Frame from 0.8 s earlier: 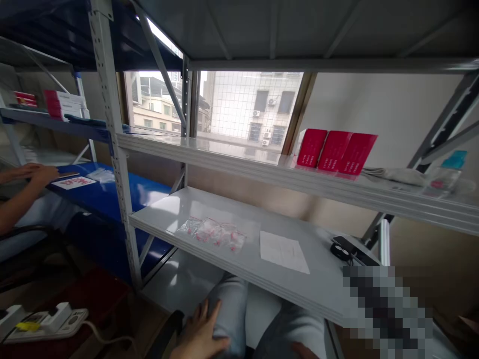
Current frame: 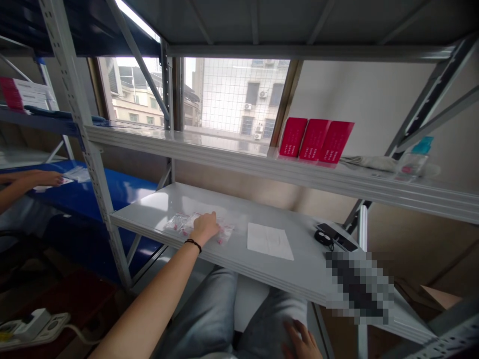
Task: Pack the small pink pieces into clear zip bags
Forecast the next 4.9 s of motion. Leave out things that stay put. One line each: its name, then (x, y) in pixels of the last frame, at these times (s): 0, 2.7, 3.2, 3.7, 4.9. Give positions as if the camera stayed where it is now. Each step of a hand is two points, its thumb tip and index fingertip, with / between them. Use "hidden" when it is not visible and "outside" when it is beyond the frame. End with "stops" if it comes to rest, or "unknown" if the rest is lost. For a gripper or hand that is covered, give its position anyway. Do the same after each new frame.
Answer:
clear zip bag: (224, 232) hidden hidden (226, 290) (222, 269)
bunch of small pink pieces: (220, 239) hidden hidden (213, 296) (211, 269)

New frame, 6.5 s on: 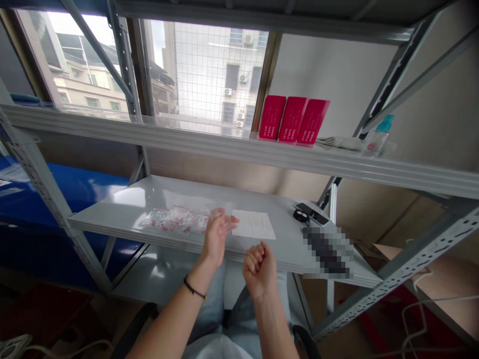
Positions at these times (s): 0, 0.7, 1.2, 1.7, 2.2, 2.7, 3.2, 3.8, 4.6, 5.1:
clear zip bag: (219, 220) (219, 201) stops
clear zip bag: (206, 223) (206, 223) (209, 222) (213, 219) (214, 245) (224, 256) (228, 262) (230, 265) (202, 260) (220, 265)
bunch of small pink pieces: hidden (205, 230) (206, 230) (207, 229) (218, 251) hidden hidden hidden (185, 261) (220, 270)
left hand: (225, 214)/(227, 211) (214, 202)/(213, 201) (215, 227)/(211, 224) (210, 217)/(212, 223) (203, 243)/(205, 244) (224, 253)/(228, 261) (226, 260)/(230, 265) (226, 264)/(228, 274) (216, 255)/(214, 254) (232, 262)/(232, 269)
right hand: (260, 238)/(260, 255) (244, 213)/(245, 217) (245, 212)/(245, 216) (246, 205)/(242, 201) (229, 246)/(228, 252) (221, 261)/(223, 271) (230, 258)/(228, 267) (228, 265)/(222, 273) (226, 265)/(221, 268) (230, 270)/(221, 270)

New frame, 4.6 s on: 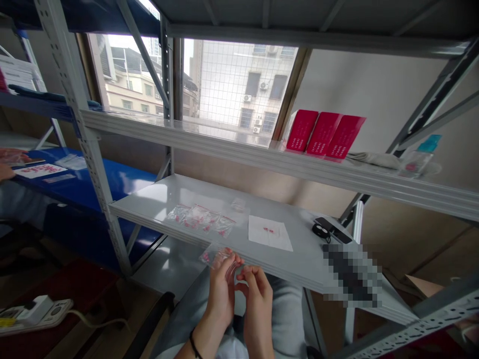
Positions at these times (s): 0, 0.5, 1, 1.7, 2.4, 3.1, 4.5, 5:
clear zip bag: (222, 259) (238, 267) (238, 201) (231, 204) stops
clear zip bag: (223, 225) (223, 225) (223, 225) (224, 225) (231, 218) (242, 266) (244, 282) (225, 265)
bunch of small pink pieces: (207, 257) (237, 272) hidden hidden hidden (271, 231) stops
bunch of small pink pieces: hidden (223, 232) (221, 232) (220, 232) (223, 230) hidden hidden (220, 270)
left hand: (236, 257)/(234, 256) (250, 266)/(249, 273) (244, 197)/(241, 200) (220, 220)/(217, 215) (221, 216)/(221, 221) (245, 266)/(246, 274) (249, 295)/(239, 316) (238, 262)/(240, 262)
right hand: (245, 268)/(240, 271) (246, 274)/(237, 272) (275, 222)/(278, 238) (269, 222)/(268, 225) (263, 221)/(258, 214) (241, 268)/(238, 275) (245, 273)/(240, 273) (229, 276)/(227, 269)

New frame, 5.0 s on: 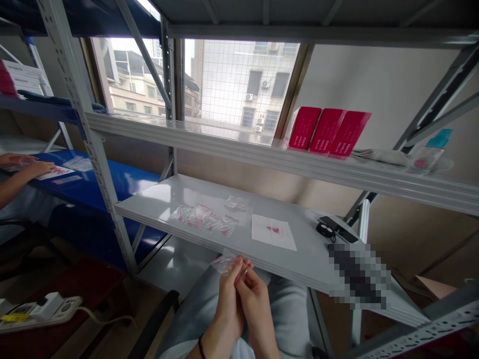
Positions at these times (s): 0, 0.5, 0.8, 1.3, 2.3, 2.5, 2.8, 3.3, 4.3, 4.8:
clear zip bag: (228, 264) (239, 269) (233, 242) (228, 226) (221, 201) stops
clear zip bag: (213, 222) (213, 222) (213, 222) (213, 222) (213, 213) (237, 226) (249, 252) (245, 269) (251, 284) (227, 264)
bunch of small pink pieces: (224, 269) (240, 277) hidden hidden (273, 228) stops
bunch of small pink pieces: hidden hidden hidden hidden (210, 214) (233, 233) (241, 259) hidden hidden (219, 265)
left hand: (242, 261)/(243, 261) (254, 272)/(251, 268) (243, 237)/(243, 238) unknown
right hand: (233, 275)/(231, 268) (250, 275)/(243, 273) (256, 272)/(257, 284) (277, 213)/(278, 225) (277, 213)/(275, 216) (268, 220)/(259, 220) (264, 248)/(262, 258) (245, 267)/(241, 274) (254, 270)/(247, 271) (235, 275)/(234, 265)

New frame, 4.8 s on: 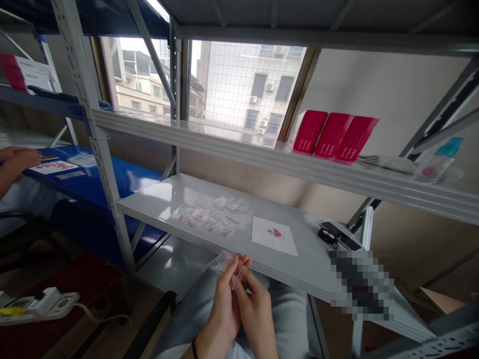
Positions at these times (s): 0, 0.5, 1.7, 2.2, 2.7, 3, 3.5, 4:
clear zip bag: (227, 266) (236, 271) (222, 204) stops
clear zip bag: (211, 222) (211, 222) (211, 222) (211, 222) (211, 215) (208, 214) (231, 245) (249, 272)
bunch of small pink pieces: (219, 267) (236, 279) hidden (272, 231) (277, 233) stops
left hand: (237, 261)/(240, 259) (250, 273)/(246, 270) (215, 212)/(216, 211) (205, 214)/(205, 216) (206, 209)/(208, 209) (205, 205)/(207, 206) (237, 238)/(237, 240) (249, 271)/(249, 274)
right hand: (235, 279)/(234, 268) (246, 275)/(237, 272) (277, 218)/(276, 226) (277, 220)/(276, 226) (283, 215)/(282, 222) (280, 213)/(279, 223) (250, 243)/(248, 250) (245, 273)/(246, 284)

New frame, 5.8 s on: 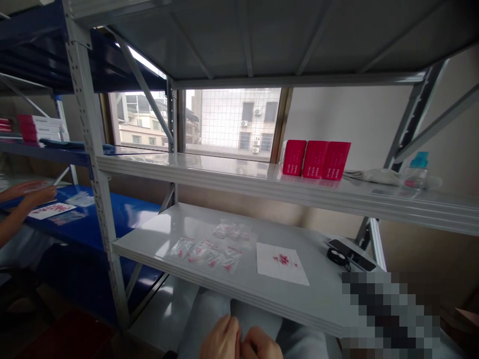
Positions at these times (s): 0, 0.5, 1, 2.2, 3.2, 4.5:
clear zip bag: (245, 334) (244, 345) (257, 342) (240, 314) (211, 230) hidden
bunch of small pink pieces: hidden hidden hidden (242, 327) hidden (284, 259)
left hand: (229, 332)/(238, 338) (231, 338)/(239, 347) (253, 326)/(252, 357) (257, 315)/(249, 302) (216, 217)/(213, 219) (210, 241)/(213, 242)

